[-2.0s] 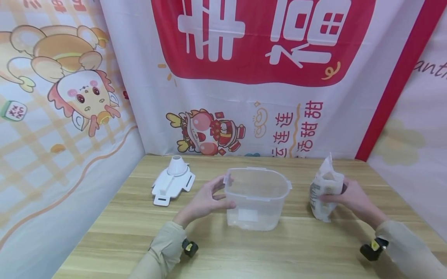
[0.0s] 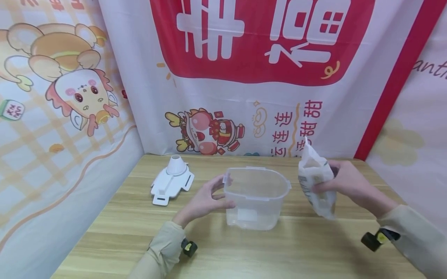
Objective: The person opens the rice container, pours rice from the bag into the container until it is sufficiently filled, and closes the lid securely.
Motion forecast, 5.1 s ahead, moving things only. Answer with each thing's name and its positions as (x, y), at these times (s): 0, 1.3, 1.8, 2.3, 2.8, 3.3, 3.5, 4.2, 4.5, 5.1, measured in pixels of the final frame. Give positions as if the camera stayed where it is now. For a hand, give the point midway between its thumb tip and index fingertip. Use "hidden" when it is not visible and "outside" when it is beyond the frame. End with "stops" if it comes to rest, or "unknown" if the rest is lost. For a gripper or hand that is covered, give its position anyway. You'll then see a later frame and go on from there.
white rice bag: (317, 181) (292, 174) (287, 175) (283, 176) (282, 176) (280, 176) (279, 176) (275, 178) stops
right hand: (308, 178) (287, 176) (283, 177) (283, 178) (280, 179) (278, 178) (277, 177) (275, 179) stops

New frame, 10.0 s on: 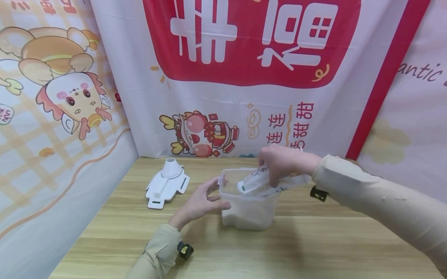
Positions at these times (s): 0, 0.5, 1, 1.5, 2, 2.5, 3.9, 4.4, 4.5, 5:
white rice bag: (267, 177) (268, 176) (267, 174) (265, 172) (265, 171) (266, 169) (271, 165) (274, 165) (275, 166) (280, 169)
right hand: (264, 177) (265, 176) (263, 175) (261, 174) (260, 173) (261, 172) (265, 165) (268, 167) (269, 168) (273, 171)

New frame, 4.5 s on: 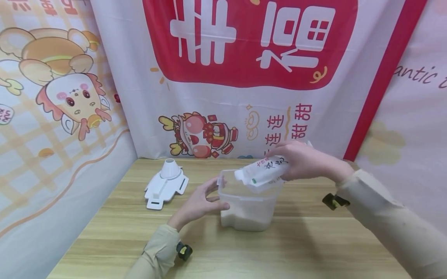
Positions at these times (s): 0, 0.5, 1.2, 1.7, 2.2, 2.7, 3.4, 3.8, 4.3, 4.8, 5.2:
white rice bag: (274, 167) (279, 170) (281, 171) (282, 169) (288, 162) (298, 159) (302, 168) (305, 173) (320, 179) (331, 185) (330, 187)
right hand: (268, 169) (272, 171) (275, 170) (276, 170) (282, 165) (293, 159) (299, 166) (305, 170) (321, 179) (329, 185) (328, 192)

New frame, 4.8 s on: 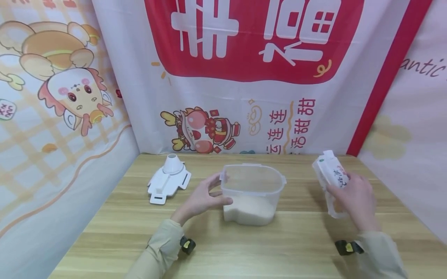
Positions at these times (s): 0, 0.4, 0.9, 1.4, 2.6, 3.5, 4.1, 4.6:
white rice bag: (334, 181) (333, 183) (330, 185) (332, 185) (337, 189) stops
right hand: (332, 181) (331, 188) (329, 187) (326, 187) (285, 184) (278, 187) (272, 188) (267, 189)

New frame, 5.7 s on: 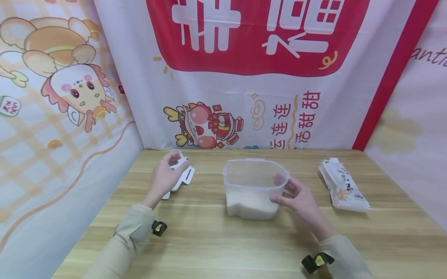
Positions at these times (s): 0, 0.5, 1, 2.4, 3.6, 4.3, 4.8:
white lid with spout: (180, 172) (180, 172) (175, 173) (176, 173) (175, 168) (178, 162) (183, 155)
left hand: (183, 158) (164, 167) (163, 170) (165, 173) (161, 167) (162, 162) (167, 156)

